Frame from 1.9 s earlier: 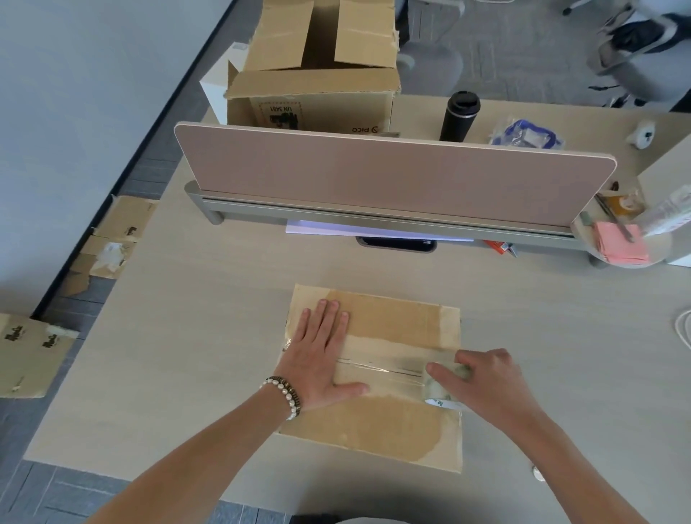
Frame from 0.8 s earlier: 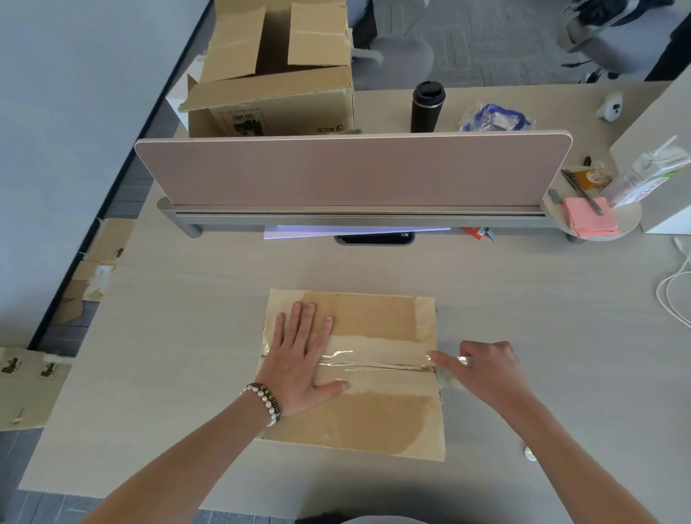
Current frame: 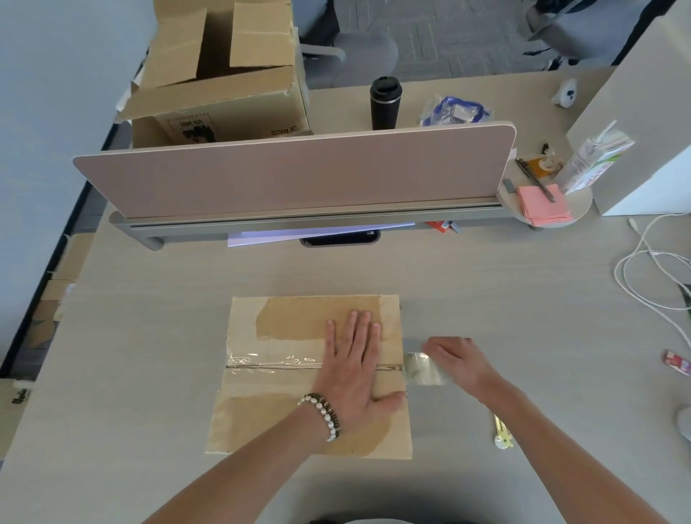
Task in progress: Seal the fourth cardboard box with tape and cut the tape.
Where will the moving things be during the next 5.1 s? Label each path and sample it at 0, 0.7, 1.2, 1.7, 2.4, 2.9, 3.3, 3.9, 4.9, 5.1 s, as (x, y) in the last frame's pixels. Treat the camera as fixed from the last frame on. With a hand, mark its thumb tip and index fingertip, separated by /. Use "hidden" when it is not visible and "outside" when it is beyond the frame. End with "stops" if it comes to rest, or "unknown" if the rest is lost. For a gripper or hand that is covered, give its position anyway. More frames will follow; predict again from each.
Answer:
small taped cardboard box: (312, 374) (312, 374) (312, 374) (318, 391) (319, 391) (332, 386) stops
roll of clear packing tape: (434, 367) (470, 369) (464, 371) (465, 364) (457, 367) (456, 366) (469, 365) stops
yellow utility knife: (501, 429) (501, 429) (501, 429) (501, 429) (501, 429) (501, 429) (501, 429) (492, 405) (434, 371) (425, 367)
left hand: (399, 395)/(370, 327) (410, 390)/(410, 328) (409, 391)/(406, 328) (410, 394)/(398, 336) (409, 398)/(393, 341) (440, 343)/(442, 339) (448, 369)/(452, 362) stops
right hand: (421, 347)/(450, 362) (451, 357)/(488, 370) (444, 363)/(478, 371) (454, 348)/(471, 362) (446, 357)/(466, 359) (452, 365)/(468, 351) (486, 364)/(493, 360) (494, 418)/(496, 411) (455, 372)/(449, 376) (446, 369)/(440, 371)

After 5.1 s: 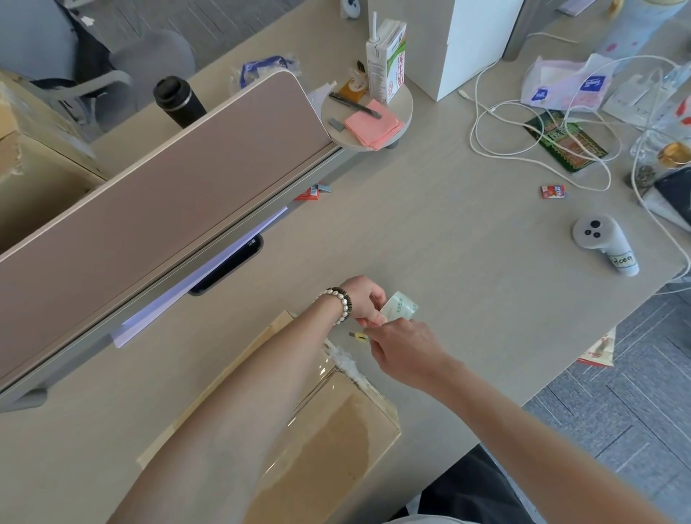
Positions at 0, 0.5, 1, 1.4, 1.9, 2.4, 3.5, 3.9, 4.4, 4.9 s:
roll of clear packing tape: (398, 308) (397, 312) (398, 312) (396, 313) (396, 311) (397, 311) (359, 246) (325, 202) (300, 158) (299, 152)
yellow utility knife: (363, 337) (371, 352) (423, 348) (437, 319) (442, 309) stops
left hand: (381, 322)/(380, 314) (379, 325)/(378, 317) (380, 325)/(378, 317) (379, 323)/(379, 318) (385, 322)/(374, 302) (377, 320)/(364, 320) (321, 225)/(319, 221) (300, 163)/(292, 158) (273, 110)/(264, 113) (269, 102)/(257, 108)
right hand: (373, 333)/(373, 335) (385, 346)/(379, 349) (434, 345)/(433, 344) (455, 312)/(447, 313) (397, 300)/(394, 283) (391, 312)/(396, 299) (357, 246)/(371, 248) (330, 200)/(349, 215) (308, 145)/(328, 173) (303, 141)/(331, 164)

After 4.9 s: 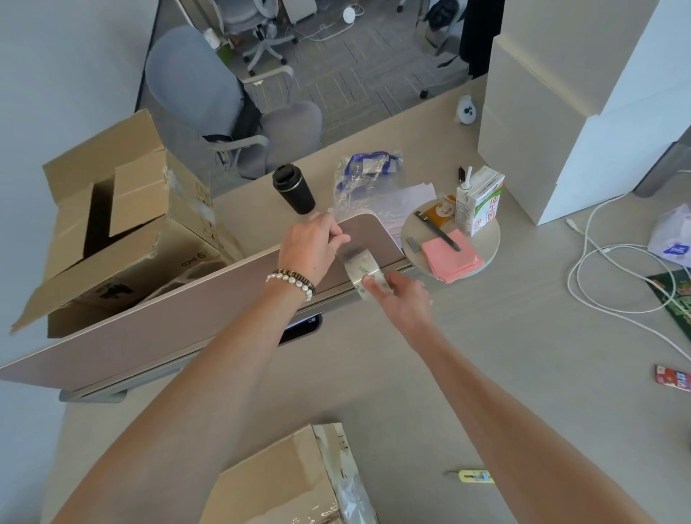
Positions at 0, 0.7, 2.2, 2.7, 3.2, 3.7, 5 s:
left hand: (347, 235)/(335, 238) (345, 233)/(324, 216) (322, 338)/(309, 299) outside/(300, 459) outside/(308, 470) stops
right hand: (368, 275)/(390, 298) (361, 272)/(385, 295) (375, 311)/(372, 292) (372, 479)/(361, 466) (364, 501)/(361, 489) (372, 497)/(382, 484) (352, 504)/(346, 502)

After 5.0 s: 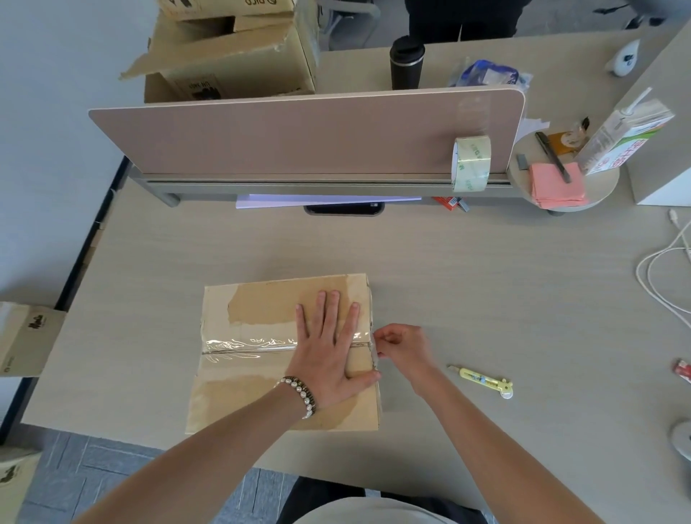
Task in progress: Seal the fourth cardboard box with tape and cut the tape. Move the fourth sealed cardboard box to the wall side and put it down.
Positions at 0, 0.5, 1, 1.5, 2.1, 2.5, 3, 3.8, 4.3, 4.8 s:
small taped cardboard box: (285, 351) (285, 351) (285, 351) (297, 345) (302, 336) (229, 306) (105, 345) outside outside outside
left hand: (378, 372)/(351, 304) (378, 372)/(351, 304) (374, 377)/(347, 307) (233, 469)/(181, 392) (228, 434)/(215, 377) (169, 398)/(148, 357) (62, 443)/(42, 424) outside outside outside
right hand: (375, 346)/(372, 342) (378, 343)/(369, 342) (380, 368)/(363, 349) (331, 457)/(354, 394) (318, 435)/(343, 378) (243, 374)/(258, 319) (106, 377)/(115, 326) outside outside outside

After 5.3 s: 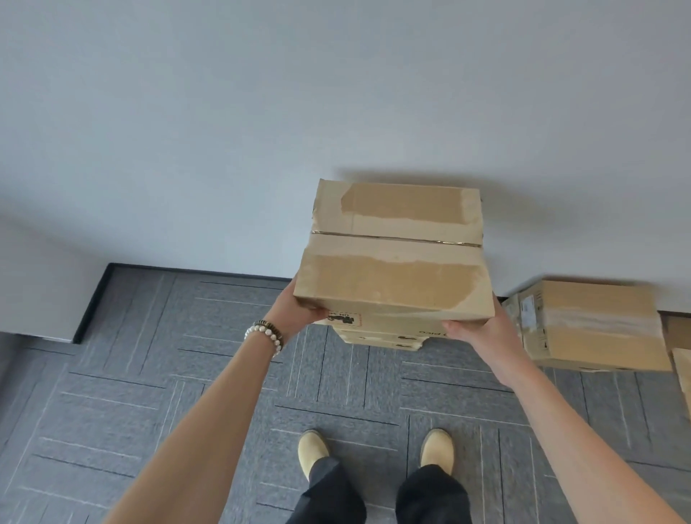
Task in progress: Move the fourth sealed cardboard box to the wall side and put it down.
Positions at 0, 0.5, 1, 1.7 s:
small taped cardboard box: (395, 257) (384, 258) (382, 266) (383, 265)
right hand: (439, 326)/(456, 285) (422, 319)/(438, 285) (418, 320)/(431, 289) (416, 320)/(434, 289)

